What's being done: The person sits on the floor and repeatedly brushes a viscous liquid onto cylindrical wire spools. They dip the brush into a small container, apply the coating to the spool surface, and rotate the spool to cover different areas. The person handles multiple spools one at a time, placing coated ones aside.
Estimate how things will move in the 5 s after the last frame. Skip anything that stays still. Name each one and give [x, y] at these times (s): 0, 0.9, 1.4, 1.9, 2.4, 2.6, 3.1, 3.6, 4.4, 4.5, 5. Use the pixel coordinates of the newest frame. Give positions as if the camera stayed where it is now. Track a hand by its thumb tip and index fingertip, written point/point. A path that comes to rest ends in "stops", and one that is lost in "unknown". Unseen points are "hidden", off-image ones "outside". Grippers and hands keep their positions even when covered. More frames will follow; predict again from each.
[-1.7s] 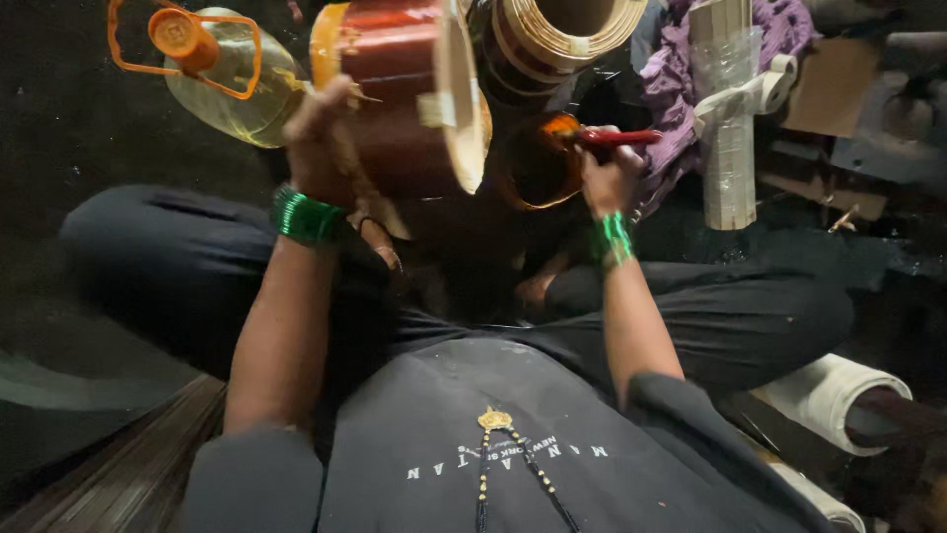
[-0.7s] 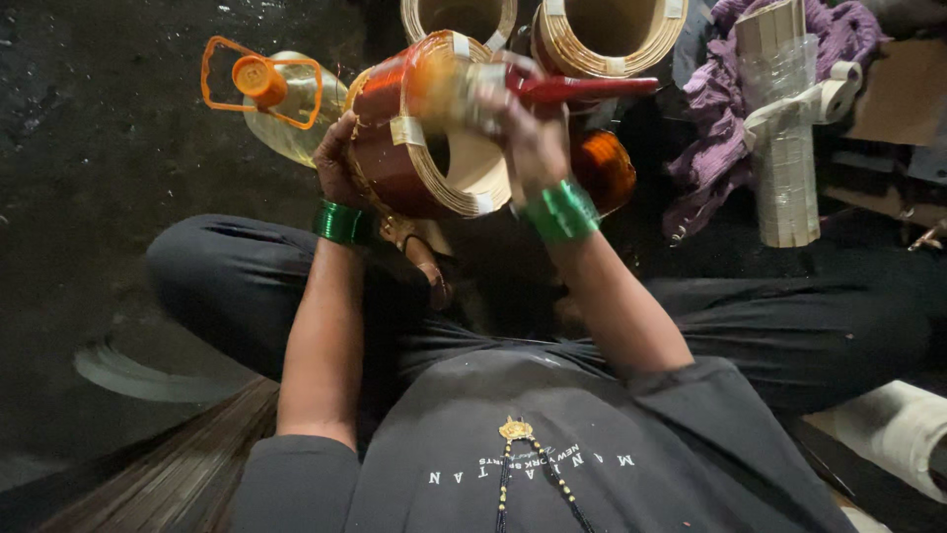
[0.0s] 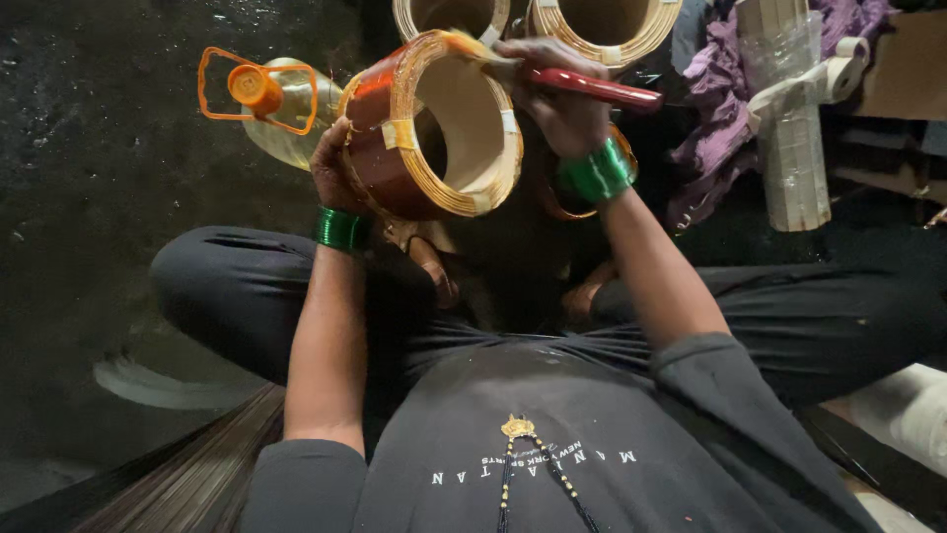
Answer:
red-handled paintbrush: [547, 76] [637, 75] [498, 209] [559, 166] [622, 175] [590, 193] [574, 196] [576, 212] [572, 201] [574, 205] [580, 173]
reddish copper wire spool: [432, 126] [453, 125] [450, 144] stops
copper wire spool with taped rim: [451, 9] [451, 9] [451, 9] [451, 9] [455, 17] [455, 4] outside outside stops
dark maroon wire spool: hidden hidden hidden hidden hidden hidden [461, 48] [461, 48] outside outside outside
left hand: [338, 122]/[365, 103] [475, 188]/[471, 157] unknown
right hand: [507, 87]/[508, 55] [567, 75]/[584, 30] [500, 207]/[483, 215] [528, 156]/[526, 147] [607, 175]/[611, 161] [587, 190]/[583, 180] [567, 203]/[566, 191] [568, 223]/[572, 203] [570, 212]/[572, 193] [572, 206]/[572, 186] [569, 187]/[568, 169]

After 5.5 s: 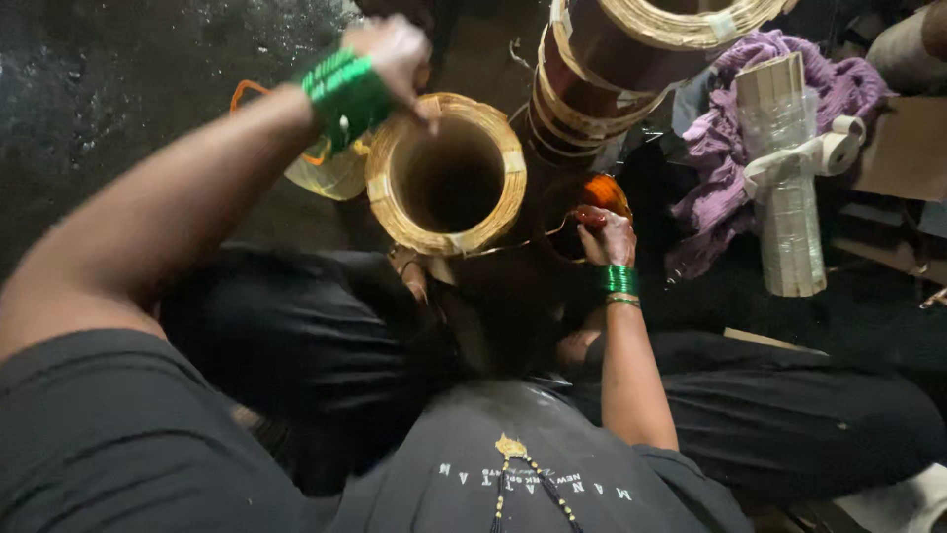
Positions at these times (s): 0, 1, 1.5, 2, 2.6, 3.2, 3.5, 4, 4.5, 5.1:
red-handled paintbrush: [587, 218] [575, 243] [608, 219] [669, 228] [474, 266] [481, 208] [525, 292] [462, 306] [432, 40] [613, 187]
dark maroon wire spool: [666, 15] [666, 15] [645, 58] [514, 79] [444, 150] [462, 145] [479, 145] [450, 158] [457, 159] [473, 151]
wire spool with brown paper core: hidden [475, 79] hidden hidden [446, 56] stops
left hand: [430, 120]/[424, 93] [452, 112]/[434, 101] [596, 81]/[585, 57] [501, 27]/[483, 5] [351, 121]/[454, 133] [377, 84]/[446, 91] [422, 42]/[473, 69] [365, 110]/[465, 98] [378, 97]/[452, 81] [413, 119]/[457, 120]
right hand: [579, 227]/[583, 211] [572, 243]/[568, 242] [588, 219]/[592, 206] [661, 216]/[651, 201] [455, 224]/[437, 214] [455, 180]/[445, 155] [501, 260]/[495, 241] [441, 273]/[432, 259] [421, 41]/[421, 10] [587, 187]/[599, 185]

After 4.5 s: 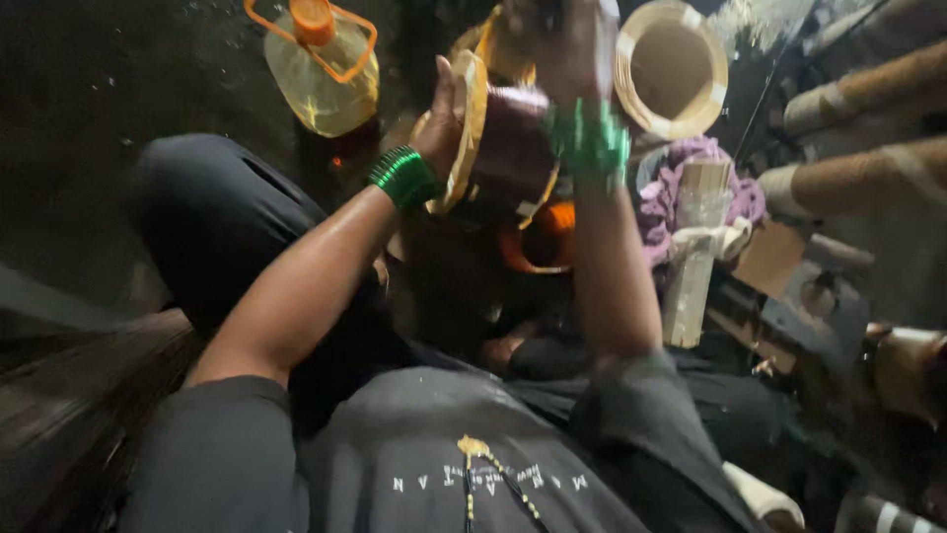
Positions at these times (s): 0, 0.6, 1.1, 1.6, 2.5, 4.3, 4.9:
red-handled paintbrush: [530, 30] [581, 218] [606, 262] [506, 217] [511, 299] [597, 169] [541, 199]
left hand: [440, 55]/[498, 73] [456, 90]/[480, 109] [493, 105]/[481, 109] [434, 39]/[475, 95] [479, 35]/[501, 72] [469, 121]/[473, 82] [447, 80]/[525, 120]
right hand: [519, 26]/[533, 1] [561, 211]/[569, 214] [607, 242]/[602, 236] [494, 193]/[497, 173] [506, 273]/[507, 259] [577, 165]/[596, 154] [514, 184]/[518, 166]

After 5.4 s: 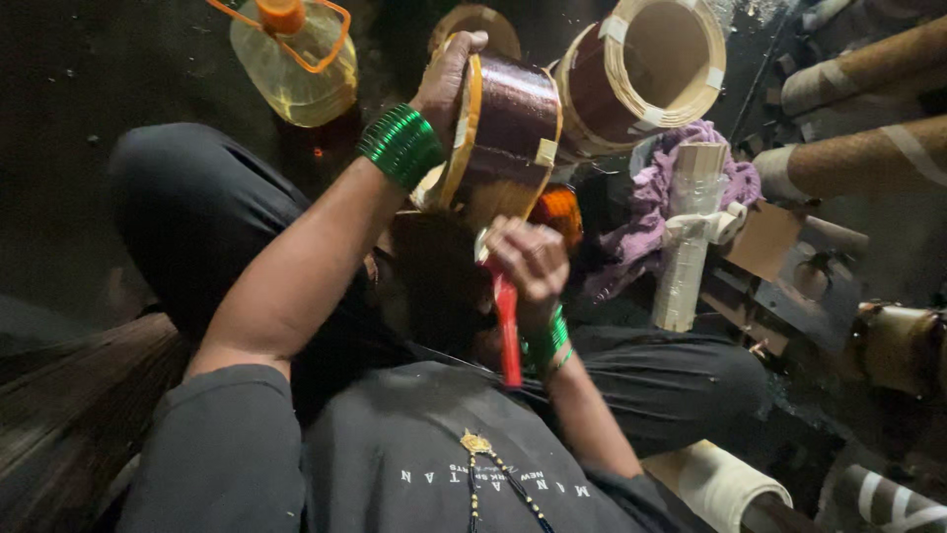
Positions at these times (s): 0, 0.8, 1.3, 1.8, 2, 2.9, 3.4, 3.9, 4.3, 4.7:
red-handled paintbrush: [503, 281] [527, 288] [543, 214] [562, 141] [530, 127] [571, 211] [655, 263] [477, 81] [525, 166] [565, 137]
dark maroon wire spool: [500, 136] [477, 130] [431, 124] [445, 122] [441, 120] [451, 120] [469, 118] stops
left hand: [474, 25]/[503, 52] [462, 103]/[463, 84] [333, 74]/[361, 67] [357, 69]/[387, 59] [358, 69]/[390, 64] [372, 68]/[410, 66] [487, 204]/[483, 174] [322, 1]/[326, 6] [312, 4]/[332, 8] [483, 168]/[470, 126]
right hand: [491, 240]/[493, 224] [518, 262]/[520, 252] [534, 207]/[546, 199] [563, 141]/[559, 122] [500, 119]/[494, 103] [525, 204]/[533, 185] [623, 241]/[643, 220] [466, 63]/[456, 40] [511, 188]/[495, 188] [550, 125]/[545, 118]

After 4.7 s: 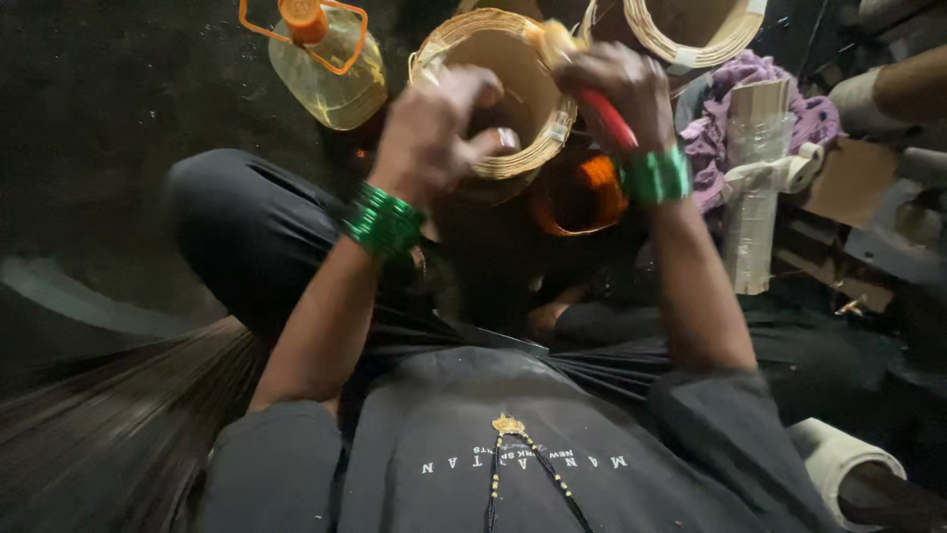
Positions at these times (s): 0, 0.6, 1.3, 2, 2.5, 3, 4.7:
red-handled paintbrush: [589, 93] [652, 214] [569, 211] [638, 221] [544, 160] [594, 35] outside
copper wire spool with taped rim: [681, 22] [681, 22] [681, 22] [549, 63] [509, 104] [509, 105] [504, 111]
dark maroon wire spool: [493, 95] [489, 2] outside outside stops
left hand: [505, 138]/[488, 98] [506, 5]/outside outside [513, 31]/[506, 34] [402, 66]/[484, 82] [420, 50]/[432, 54] [418, 52]/[507, 54]
right hand: [572, 83]/[565, 77] [618, 207]/[629, 187] [569, 206]/[563, 200] [638, 203]/[642, 191] [533, 136]/[525, 110] [564, 63]/[573, 44] [528, 11]/outside

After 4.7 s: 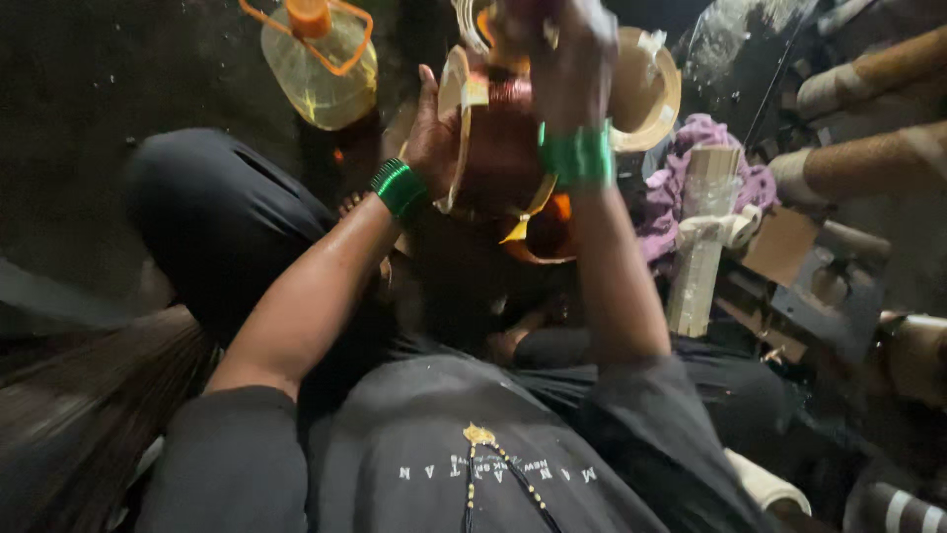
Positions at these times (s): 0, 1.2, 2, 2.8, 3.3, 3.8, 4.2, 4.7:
red-handled paintbrush: [525, 27] [531, 109] [580, 91] [552, 190] [538, 243] [475, 272] [599, 102] [582, 264]
copper wire spool with taped rim: [499, 141] [501, 137] [513, 129] [503, 135] [511, 117] [499, 124] [498, 130] [478, 126]
left hand: [417, 69]/[500, 86] [447, 77]/[508, 86] [465, 92]/[485, 77] [421, 75]/[488, 87] [452, 55]/[496, 62] [440, 79]/[483, 75] [466, 97]/[491, 84] [440, 74]/[455, 73]
right hand: [529, 52]/[536, 35] [518, 101]/[519, 93] [574, 86]/[584, 74] unknown

